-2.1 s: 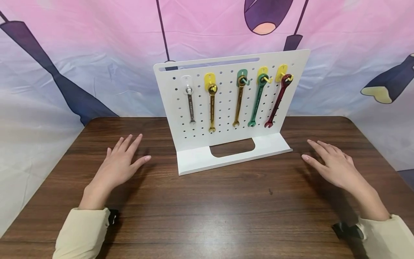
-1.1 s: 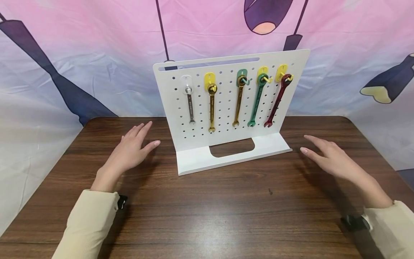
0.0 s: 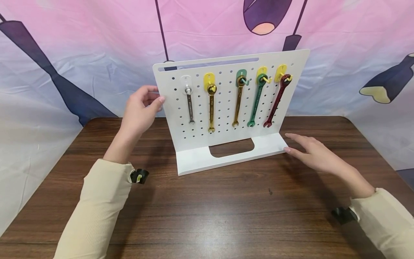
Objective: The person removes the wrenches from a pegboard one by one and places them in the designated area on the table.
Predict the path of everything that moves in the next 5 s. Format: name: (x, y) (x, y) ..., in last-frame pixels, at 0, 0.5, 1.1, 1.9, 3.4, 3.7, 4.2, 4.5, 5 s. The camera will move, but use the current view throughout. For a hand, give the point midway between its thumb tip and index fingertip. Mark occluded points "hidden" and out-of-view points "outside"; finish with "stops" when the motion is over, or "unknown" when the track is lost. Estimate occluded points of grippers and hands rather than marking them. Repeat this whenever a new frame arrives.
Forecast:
right hand: (281, 142) (275, 140) (258, 134) (229, 132) (198, 114) (192, 111) (186, 107) (184, 104) (184, 108)

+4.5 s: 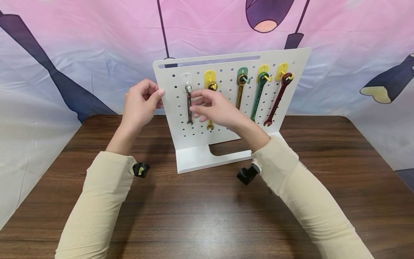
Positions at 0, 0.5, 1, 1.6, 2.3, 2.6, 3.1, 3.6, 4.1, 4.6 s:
small silver wrench: (189, 105) (190, 108) (194, 113) (196, 113) (196, 113) (197, 113) (196, 113) (202, 115) (228, 134) (250, 158)
right hand: (185, 102) (184, 106) (187, 107) (189, 107) (190, 105) (190, 106) (188, 99) (194, 102) (220, 123) (244, 148)

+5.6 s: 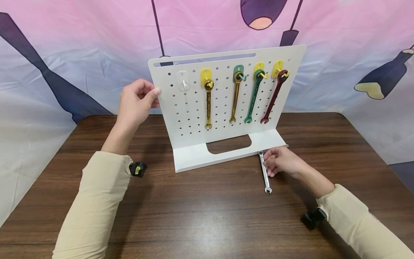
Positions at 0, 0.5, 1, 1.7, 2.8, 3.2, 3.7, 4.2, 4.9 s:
right hand: (259, 164) (258, 164) (258, 158) (248, 145) (223, 124) (216, 116) (208, 110) (205, 108) (208, 106)

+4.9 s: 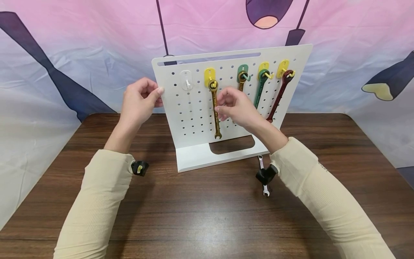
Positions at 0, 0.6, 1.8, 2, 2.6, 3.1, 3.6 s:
yellow-gold wrench: (215, 110) (217, 112) (221, 117) (221, 117) (221, 116) (230, 118) (252, 131)
right hand: (211, 106) (212, 108) (215, 109) (215, 108) (215, 106) (224, 109) (246, 121)

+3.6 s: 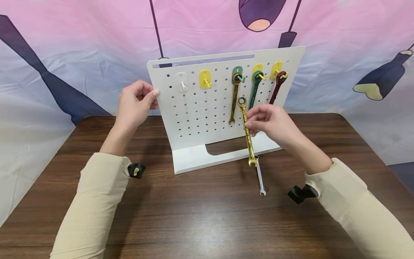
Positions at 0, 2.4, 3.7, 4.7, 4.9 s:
yellow-gold wrench: (247, 132) (279, 178) stops
right hand: (242, 122) (273, 167) (273, 169) (275, 166) (274, 164)

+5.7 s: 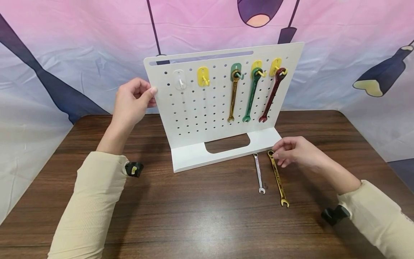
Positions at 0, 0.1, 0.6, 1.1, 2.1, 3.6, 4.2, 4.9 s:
right hand: (269, 154) (267, 153) (262, 149) (257, 142) (245, 129) (235, 97) (233, 91) (232, 92)

